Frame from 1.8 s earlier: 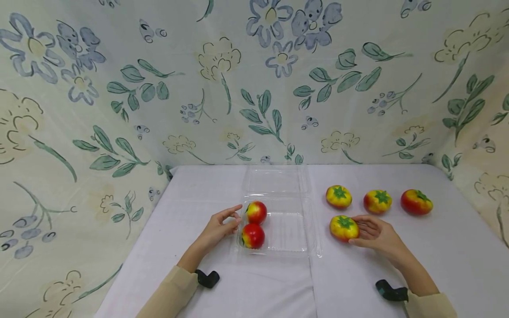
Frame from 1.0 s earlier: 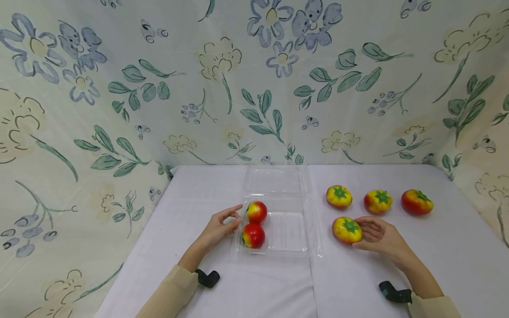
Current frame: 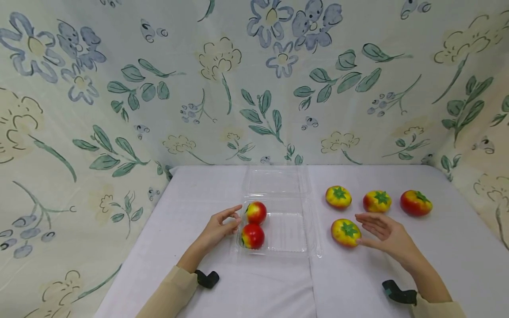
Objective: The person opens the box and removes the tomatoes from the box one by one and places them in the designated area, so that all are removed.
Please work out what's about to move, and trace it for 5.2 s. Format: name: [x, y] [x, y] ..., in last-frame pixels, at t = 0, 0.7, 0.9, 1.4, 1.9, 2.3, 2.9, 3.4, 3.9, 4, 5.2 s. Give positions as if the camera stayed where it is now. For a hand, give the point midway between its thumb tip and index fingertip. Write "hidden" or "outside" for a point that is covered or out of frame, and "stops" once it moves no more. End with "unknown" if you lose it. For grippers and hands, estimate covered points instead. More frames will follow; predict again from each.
right hand: [362, 227] [345, 225] [337, 225] [318, 225] [299, 227] [285, 231] [271, 233] [260, 234] [255, 235] [255, 236] [260, 236]

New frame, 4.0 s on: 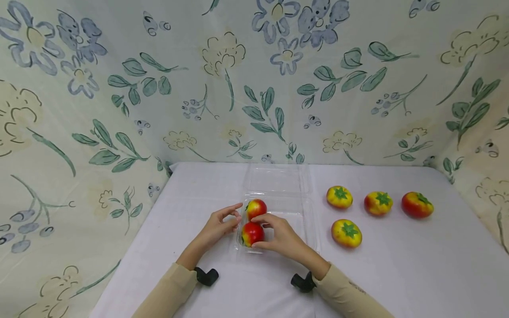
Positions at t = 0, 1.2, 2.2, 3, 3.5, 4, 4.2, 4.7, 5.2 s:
red and yellow tomato: [252, 234] [256, 235] [262, 234] [265, 234] [266, 232] [271, 230] [273, 230] [278, 226] [284, 222]
right hand: [256, 235] [260, 235] [268, 234] [270, 234] [271, 234] [277, 231] [280, 230] [285, 226] [292, 223]

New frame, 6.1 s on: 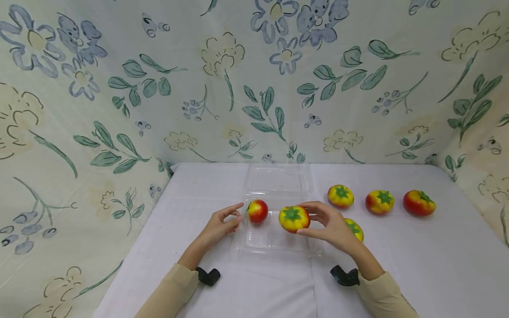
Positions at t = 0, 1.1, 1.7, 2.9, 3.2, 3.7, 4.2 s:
red and yellow tomato: [294, 219] [314, 216] [329, 214] [347, 211] [350, 211] [357, 213] [369, 214]
right hand: [304, 219] [325, 217] [340, 215] [358, 212] [361, 212] [369, 213] [382, 215]

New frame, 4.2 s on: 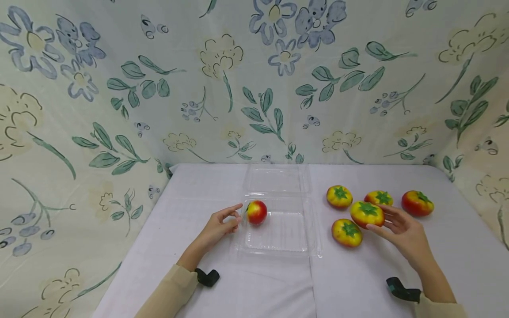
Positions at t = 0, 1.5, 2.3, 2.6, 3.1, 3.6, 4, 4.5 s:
red and yellow tomato: [367, 215] [382, 223] [385, 226] [383, 229] stops
right hand: [381, 215] [394, 223] [396, 228] stops

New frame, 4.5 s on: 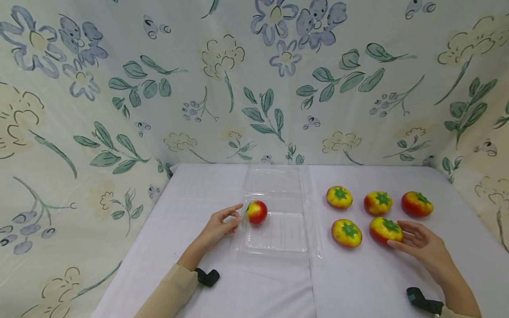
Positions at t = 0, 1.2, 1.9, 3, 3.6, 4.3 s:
right hand: [399, 231] [382, 214] [346, 209] [304, 212] [288, 214] [271, 212]

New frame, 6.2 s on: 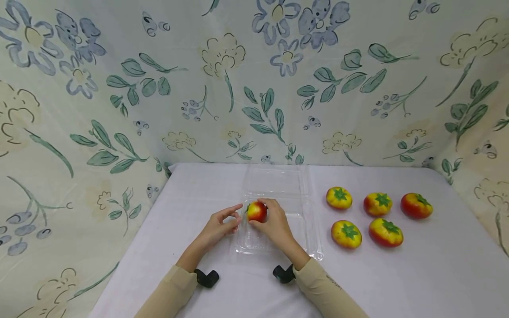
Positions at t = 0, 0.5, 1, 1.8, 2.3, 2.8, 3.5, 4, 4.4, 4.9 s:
right hand: [257, 212] [258, 212] [259, 213] [260, 212] [261, 213] [261, 211] [262, 211] [264, 212] [266, 213] [270, 214]

